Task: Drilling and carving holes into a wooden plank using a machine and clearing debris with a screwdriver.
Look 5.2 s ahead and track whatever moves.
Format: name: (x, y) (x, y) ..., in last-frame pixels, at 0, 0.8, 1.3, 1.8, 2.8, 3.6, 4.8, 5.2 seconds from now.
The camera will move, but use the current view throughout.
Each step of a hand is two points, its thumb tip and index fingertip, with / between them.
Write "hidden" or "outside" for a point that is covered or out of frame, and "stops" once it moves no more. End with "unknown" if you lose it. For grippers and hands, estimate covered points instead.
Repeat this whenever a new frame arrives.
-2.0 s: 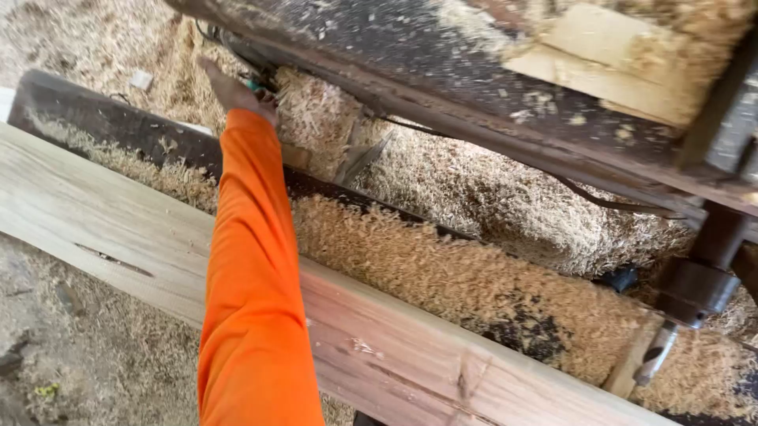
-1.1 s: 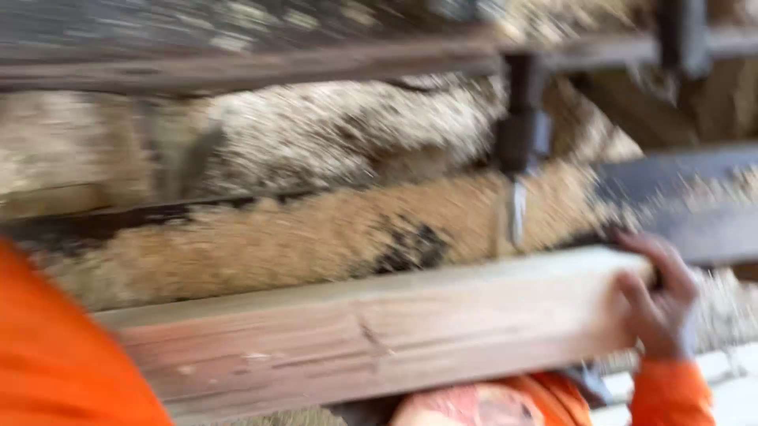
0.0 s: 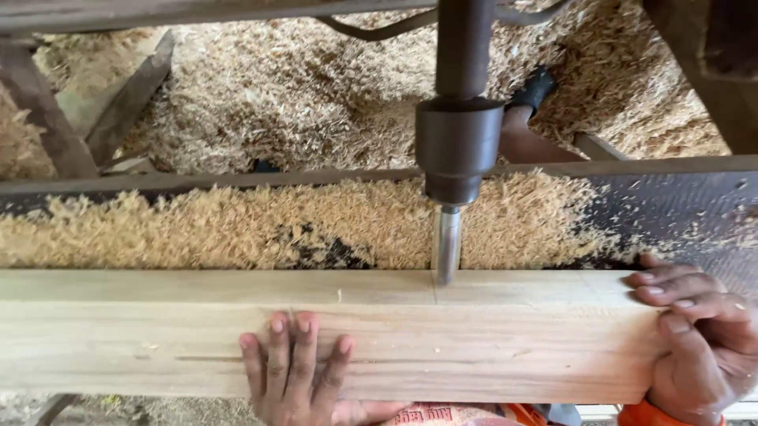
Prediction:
long pale wooden plank: (326, 336) (334, 339) (334, 336) (326, 285) (283, 217) (327, 308) (277, 333) (282, 328)
left hand: (405, 417)/(344, 335) (394, 404)/(344, 328) (344, 360)/(341, 324) (418, 381)/(351, 281) (423, 374)/(362, 253) (371, 327)/(353, 291) (339, 368)/(321, 331) (331, 364)/(312, 322)
right hand: (668, 317)/(674, 326) (681, 326)/(685, 334) (694, 317)/(697, 323) (694, 263)/(701, 265) (744, 212)/outside (743, 264)/outside (579, 297)/(587, 302) (577, 291)/(578, 295)

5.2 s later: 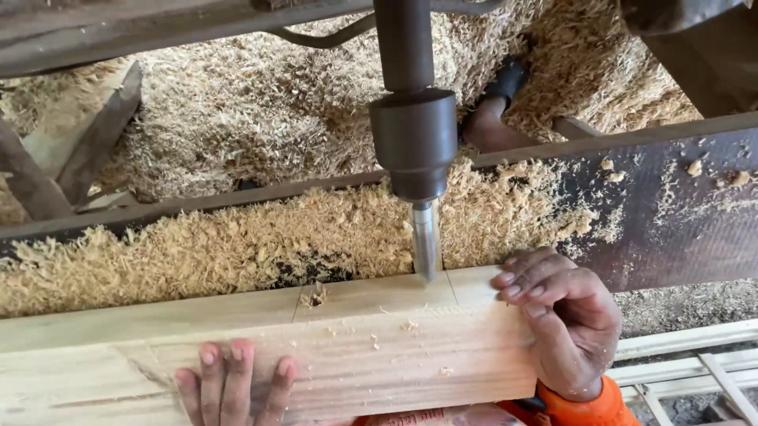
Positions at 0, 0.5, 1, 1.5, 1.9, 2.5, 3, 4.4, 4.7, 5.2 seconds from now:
long pale wooden plank: (272, 359) (282, 351) (270, 355) (213, 382) (232, 351) (199, 391) (233, 341) (297, 359) (307, 351) (310, 346)
left hand: (310, 396)/(284, 356) (263, 365)/(284, 363) (256, 355)/(275, 353) (355, 399)/(275, 325) (311, 372)/(265, 325) outside/(278, 357) (284, 360)/(269, 334) (382, 423)/(310, 360) (341, 420)/(310, 356) (317, 366)/(313, 351)
right hand: (533, 301)/(534, 304) (536, 302)/(530, 318) (548, 284)/(540, 301) (530, 269)/(531, 277) (542, 260)/(536, 270) (527, 279)/(530, 296) (542, 247)/(541, 266) (602, 321)/(608, 333) (618, 310)/(620, 330) (622, 297)/(625, 320)

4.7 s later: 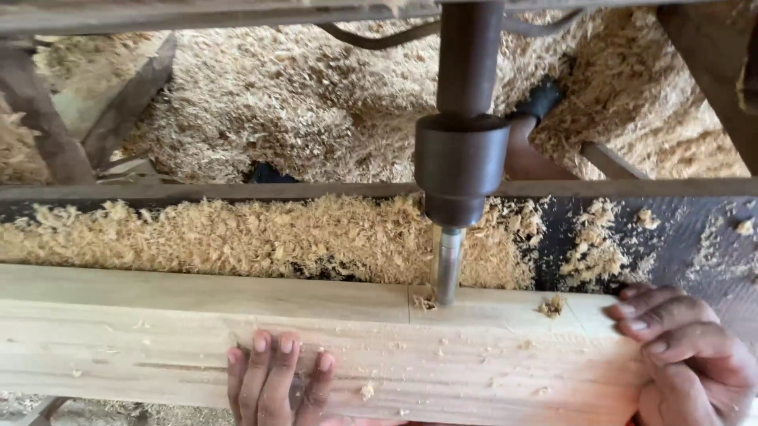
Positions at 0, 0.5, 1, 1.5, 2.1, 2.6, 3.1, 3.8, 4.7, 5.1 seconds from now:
long pale wooden plank: (322, 349) (325, 345) (324, 338) (333, 329) (283, 355) (299, 362) (312, 352) (328, 332) (291, 367) (306, 364)
left hand: (350, 425)/(324, 355) (327, 365)/(326, 350) (330, 364)/(325, 348) (335, 370)/(327, 338) outside/(332, 315) outside/(328, 355) (333, 371)/(328, 351) (331, 356)/(321, 348) outside/(329, 365) (333, 390)/(324, 361)
right hand: (653, 341)/(655, 362) (660, 328)/(661, 352) (679, 330)/(682, 352) (700, 290)/(720, 309) (681, 319)/(680, 308) (626, 337)/(628, 348) (651, 343)/(648, 353) (686, 316)/(693, 334) (618, 356)/(613, 362) (628, 355)/(621, 364)

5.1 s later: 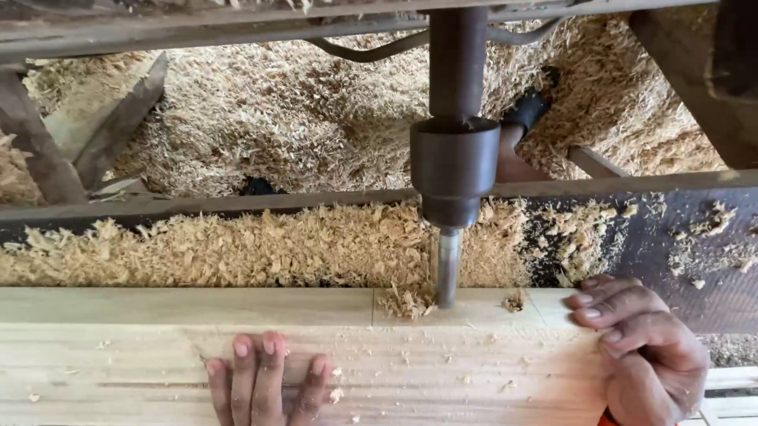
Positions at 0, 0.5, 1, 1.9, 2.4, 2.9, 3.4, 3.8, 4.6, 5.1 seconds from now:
long pale wooden plank: (302, 359) (308, 351) (296, 340) (285, 365) (298, 357) (304, 353) (299, 326) (230, 356) (302, 358) (302, 347)
left hand: (329, 386)/(320, 356) (323, 371)/(295, 354) (363, 382)/(306, 317) outside/(314, 354) (321, 369)/(305, 352) (321, 372)/(305, 365) (365, 377)/(303, 318) (409, 422)/(298, 305) (314, 376)/(294, 356) (309, 364)/(263, 348)
right hand: (615, 341)/(608, 349) (628, 328)/(631, 350) (643, 277)/(644, 270) (585, 332)/(584, 338) (601, 330)/(597, 347) (619, 330)/(618, 346) (644, 258)/(641, 280) (621, 261)/(622, 270) (583, 337)/(581, 356) (590, 330)/(591, 345)

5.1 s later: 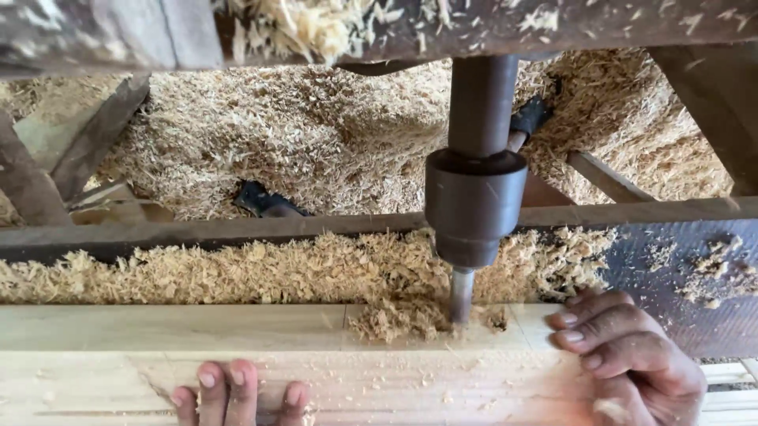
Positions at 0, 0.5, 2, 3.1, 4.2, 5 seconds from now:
long pale wooden plank: (290, 369) (291, 369) (293, 381) (302, 366) outside (266, 329)
left hand: (299, 383)/(250, 369) (297, 389)/(276, 376) (299, 384)/(258, 366) (312, 387)/(303, 371) (386, 414)/(280, 330) (384, 378)/(306, 298)
right hand: (591, 353)/(591, 369) (610, 334)/(607, 354) (567, 352)/(566, 371) (604, 329)/(600, 342) (631, 258)/(639, 233) (546, 286)/(547, 292)

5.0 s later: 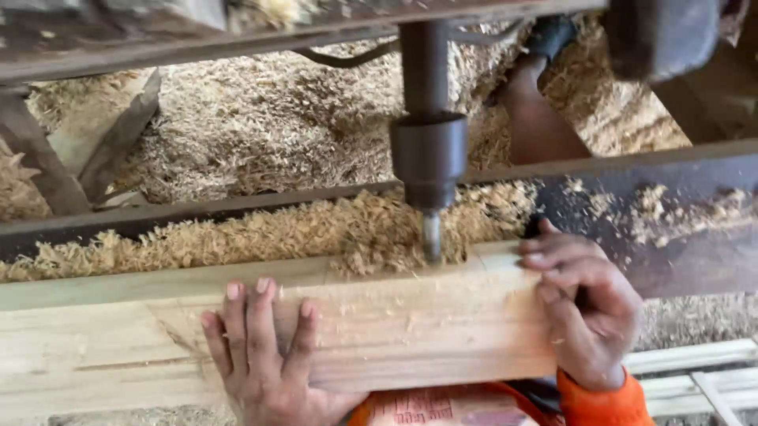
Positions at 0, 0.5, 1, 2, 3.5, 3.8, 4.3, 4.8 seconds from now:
long pale wooden plank: (275, 329) (290, 348) (285, 347) (270, 321) (284, 330) (272, 376) (275, 366) (264, 368)
left hand: (389, 374)/(313, 299) (359, 379)/(321, 317) (310, 352)/(303, 331) (352, 352)/(310, 304) (369, 366)/(296, 288) (350, 386)/(325, 332) (358, 373)/(325, 318) (355, 370)/(320, 323)
right hand: (545, 284)/(546, 289) (569, 313)/(575, 317) (543, 320)/(547, 333) (555, 278)/(563, 288) (556, 267)/(561, 262) (576, 317)/(581, 321) (576, 289)/(581, 296) (577, 290)/(581, 306)

